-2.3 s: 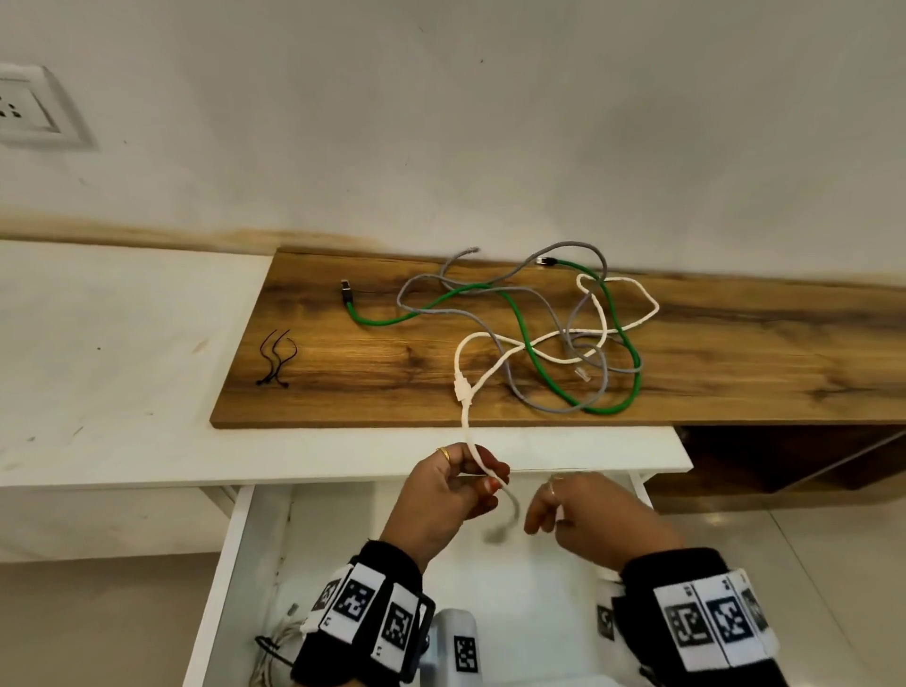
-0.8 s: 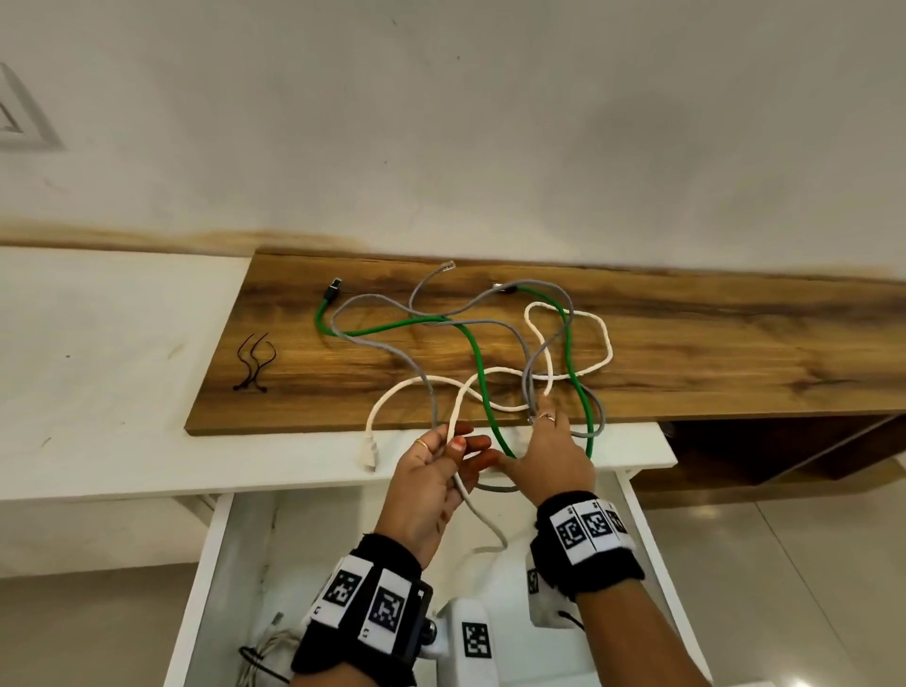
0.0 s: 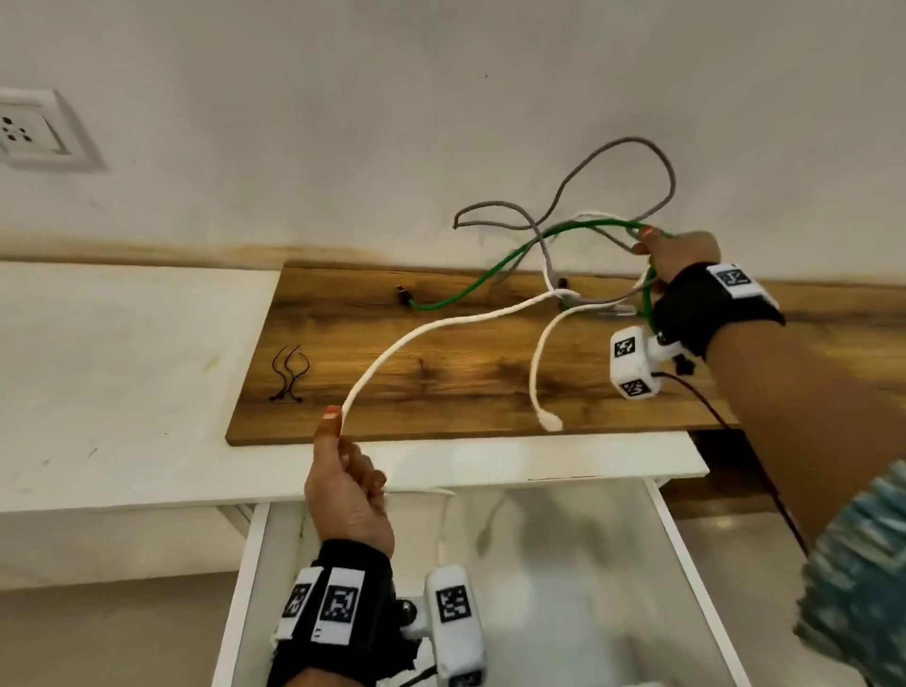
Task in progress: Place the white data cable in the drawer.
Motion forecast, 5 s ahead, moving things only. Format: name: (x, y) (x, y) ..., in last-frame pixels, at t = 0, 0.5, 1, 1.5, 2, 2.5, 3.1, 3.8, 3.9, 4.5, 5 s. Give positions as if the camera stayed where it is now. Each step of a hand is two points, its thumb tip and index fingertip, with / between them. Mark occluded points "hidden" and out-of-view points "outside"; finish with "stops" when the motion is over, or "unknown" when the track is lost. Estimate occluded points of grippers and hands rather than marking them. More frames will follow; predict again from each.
white data cable: (474, 317) (513, 354) (530, 373) (540, 366) (556, 349) (493, 419) (470, 418) (364, 346) (333, 370) (405, 394) (469, 424)
tangled green and grey cables: (566, 234) (527, 261) (509, 284) (500, 301) (500, 301) (500, 301) (478, 365) (550, 280) (548, 280) (509, 329) (530, 335)
left hand: (336, 415)/(345, 452) (449, 452)/(486, 499) (502, 504)/(520, 507) (528, 471)/(525, 473) (474, 414)/(496, 412) (490, 425)/(501, 419) (523, 446)/(501, 412) (377, 459)/(366, 423) (362, 458)/(343, 425) (423, 456)/(413, 420) (493, 497)/(516, 457)
right hand: (635, 227)/(628, 253) (587, 292)/(593, 319) (546, 320)/(567, 323) (548, 338)/(557, 327) (552, 374)/(535, 342) (519, 514)/(503, 438) (483, 376)/(485, 370) (593, 185)/(581, 206) (617, 194)/(606, 202) (518, 292)/(521, 297) (549, 466)/(527, 460)

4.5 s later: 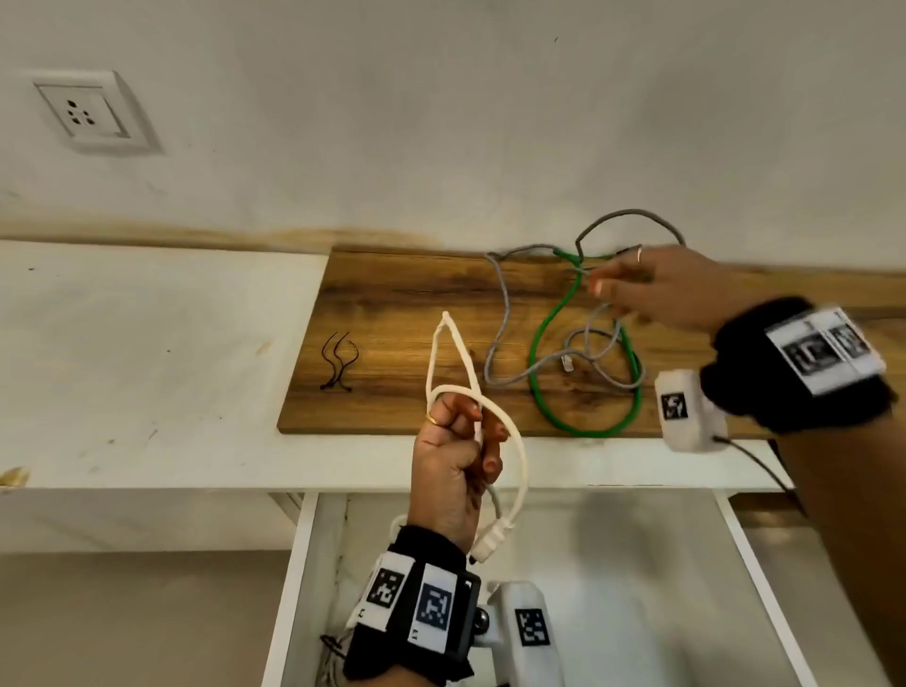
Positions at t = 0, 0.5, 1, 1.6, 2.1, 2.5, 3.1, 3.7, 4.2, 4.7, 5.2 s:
white data cable: (467, 392) (535, 427) (564, 467) (597, 429) (598, 437) (564, 447) (554, 409) (477, 527) (539, 520) (528, 497) (512, 458)
tangled green and grey cables: (578, 323) (596, 326) stops
left hand: (485, 459)/(476, 422) (558, 507)/(589, 467) (571, 439)/(611, 463) (559, 511)/(597, 526) (517, 441)/(552, 458) (541, 454)/(578, 467) (460, 427)/(509, 419) (444, 420)/(457, 382) (538, 468)/(576, 533) (506, 443)/(568, 443) (432, 420)/(471, 390)
right hand: (591, 283)/(591, 287) (627, 479)/(601, 471) (627, 516)/(611, 496) (708, 461)/(694, 441) (724, 497)/(716, 474) (597, 476)/(578, 483) (687, 445)/(680, 459) (569, 519)/(514, 512) (579, 485)/(574, 462) (570, 487)/(579, 443) (699, 437)/(694, 421)

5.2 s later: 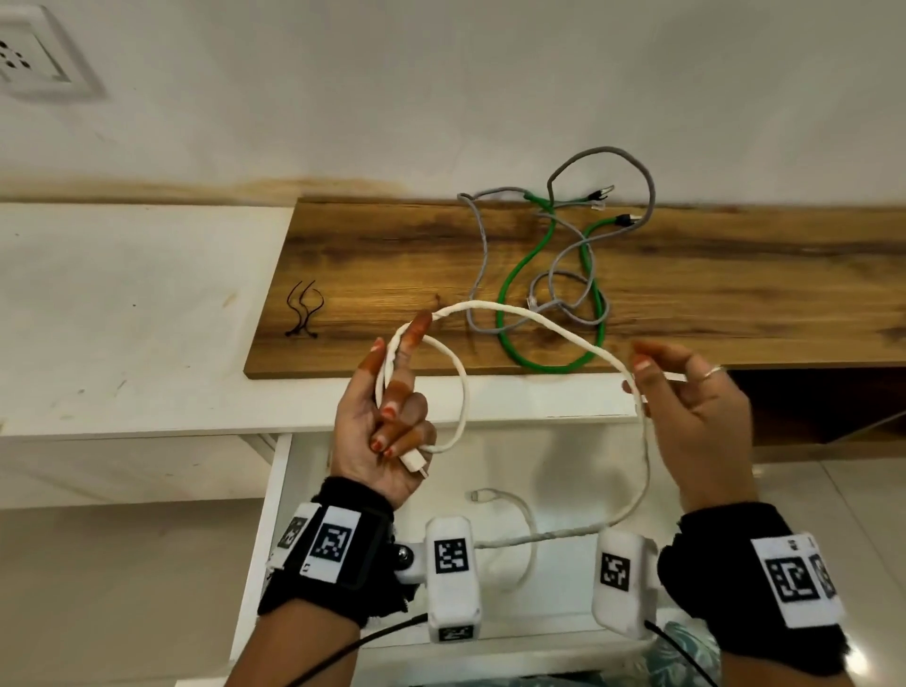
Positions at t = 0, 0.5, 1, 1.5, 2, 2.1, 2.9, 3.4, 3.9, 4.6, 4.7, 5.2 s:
white data cable: (460, 382) (391, 352) (372, 380) (405, 400) (483, 462) (488, 463) (416, 372) (382, 400) (454, 423) (490, 473) (490, 463) (390, 386)
left hand: (381, 348)/(423, 322) (304, 330)/(352, 294) (285, 333)/(329, 298) (349, 335)/(392, 308) (499, 386)/(523, 384) (517, 399)/(542, 402) (357, 335)/(428, 320) (344, 336)/(371, 317) (470, 367)/(490, 356) (485, 393)/(533, 456) (481, 381)/(540, 436) (322, 333)/(380, 309)
right hand: (638, 355)/(633, 339) (540, 437)/(514, 386) (477, 490)/(461, 481) (471, 507)/(465, 515) (526, 466)/(497, 455) (537, 451)/(510, 436) (503, 465)/(497, 437) (489, 474)/(428, 446) (492, 477)/(450, 477) (524, 413)/(515, 410) (540, 397)/(525, 399) (484, 476)/(461, 436)

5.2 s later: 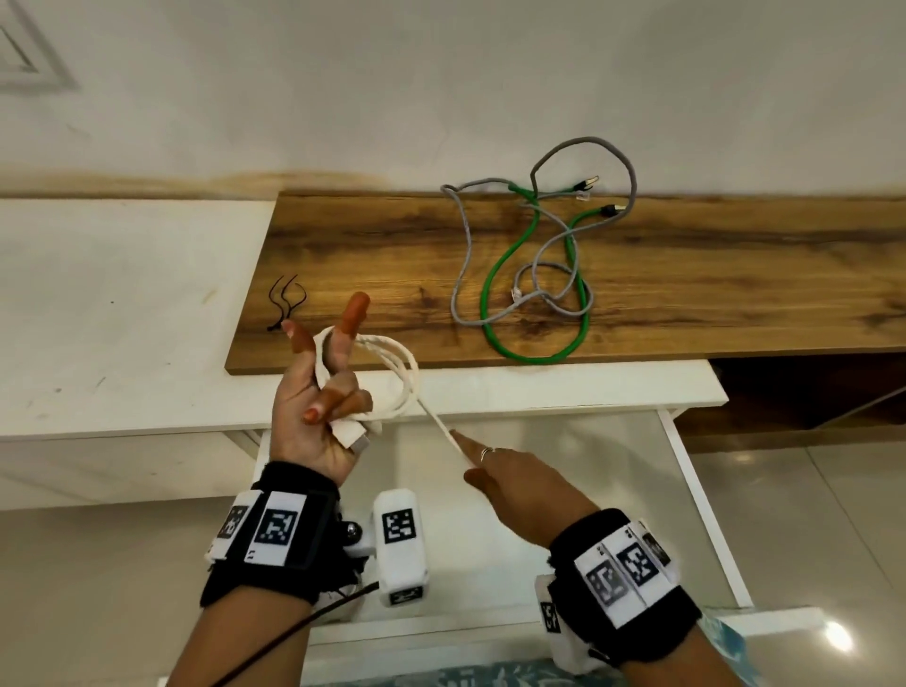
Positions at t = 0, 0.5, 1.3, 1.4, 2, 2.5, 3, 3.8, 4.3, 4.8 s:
white data cable: (371, 380) (388, 411) (467, 454) (472, 451) (488, 440) (482, 412) (460, 443) (487, 432) (482, 442) (439, 400)
left hand: (299, 327)/(358, 302) (413, 359)/(425, 365) (454, 371)/(526, 408) (457, 369)/(534, 405) (454, 366)/(474, 414) (433, 349)/(513, 351) (458, 376)/(506, 421) (460, 364)/(534, 396) (478, 412)/(540, 393) (403, 352)/(451, 344)
right hand: (467, 468)/(445, 429) (431, 458)/(430, 444) (513, 396)/(493, 405) (520, 368)/(496, 374) (517, 378)/(516, 415) (523, 359)/(503, 398) (529, 392)/(512, 380) (509, 364)/(510, 365) (543, 351)/(536, 359) (435, 493)/(445, 438)

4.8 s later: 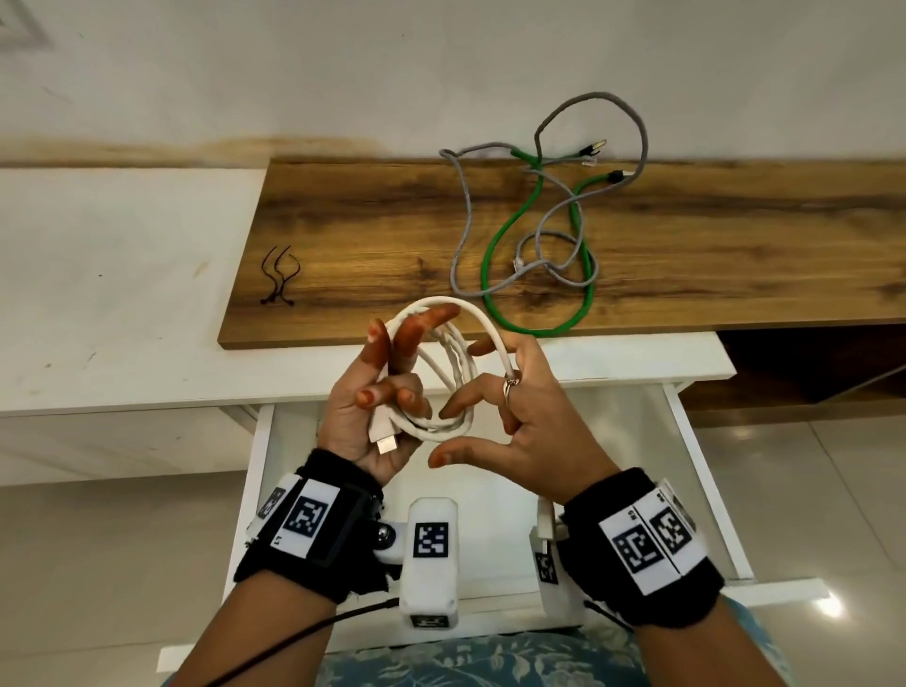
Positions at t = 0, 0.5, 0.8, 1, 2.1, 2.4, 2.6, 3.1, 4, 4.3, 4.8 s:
white data cable: (436, 371) (437, 357) (440, 361) (456, 396) (489, 418) (466, 388) (457, 391) (462, 376) (467, 384) (350, 348) (366, 373)
left hand: (398, 321)/(449, 314) (403, 344)/(445, 301) (379, 315)/(443, 293) (451, 365)/(491, 371) (463, 362)/(499, 402) (439, 328)/(496, 344) (440, 333)/(511, 344) (432, 327)/(501, 332) (447, 345)/(502, 349) (290, 301)/(341, 280) (386, 334)/(402, 318)
right hand: (431, 466)/(443, 410) (436, 400)/(448, 404) (441, 390)/(455, 332) (543, 339)/(534, 305) (559, 332)/(555, 333) (516, 356)/(488, 326) (513, 352)/(472, 347) (496, 350)/(472, 358) (576, 337)/(567, 352) (472, 465)/(453, 408) (477, 418)/(452, 408)

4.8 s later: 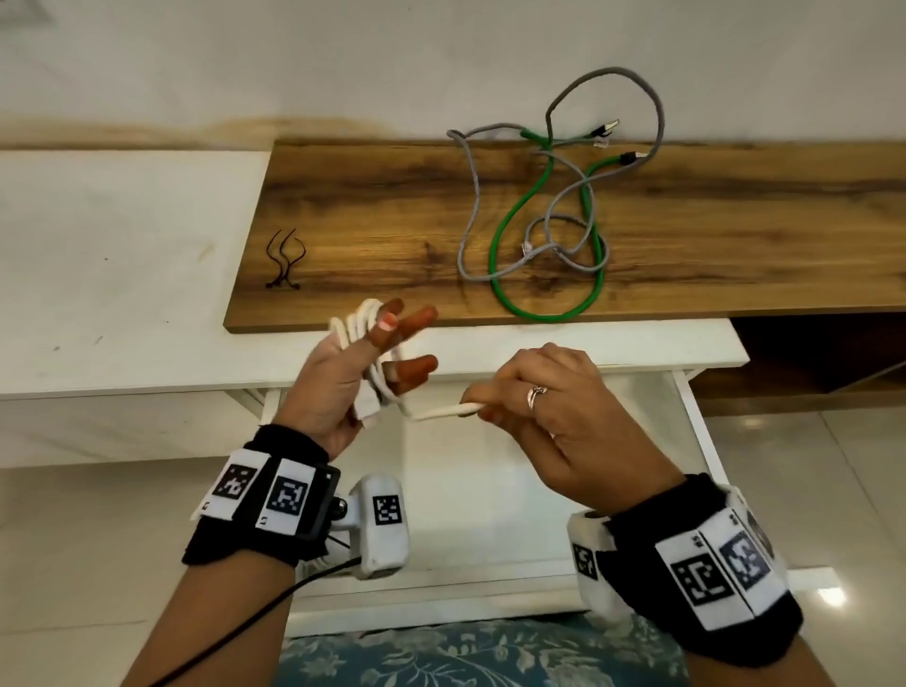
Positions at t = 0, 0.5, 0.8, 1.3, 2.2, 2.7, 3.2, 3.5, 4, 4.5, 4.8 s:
white data cable: (371, 357) (489, 440) (485, 429) (492, 412) (480, 421) (422, 440) (348, 410) (320, 387) (289, 389) stops
black twist ties: (285, 259) (285, 259) (285, 259) (285, 259) (285, 259) (285, 259) (285, 259) (285, 259) (284, 260) (277, 256) (264, 258)
left hand: (391, 318)/(408, 302) (488, 345)/(506, 431) (484, 349)/(485, 399) (490, 326)/(487, 382) (446, 357)/(462, 391) (410, 358)/(412, 401) (314, 338)/(318, 371) (284, 337)/(280, 359) (263, 340)/(273, 365) stops
right hand: (484, 402)/(459, 392) (500, 359)/(487, 357) (509, 334)/(475, 361) (496, 346)/(493, 347) (483, 346)/(470, 374) (427, 368)/(409, 368) (337, 343)/(332, 359) (313, 262)/(313, 305) (304, 248)/(301, 249) (311, 245)/(312, 248) (270, 231)/(274, 231)

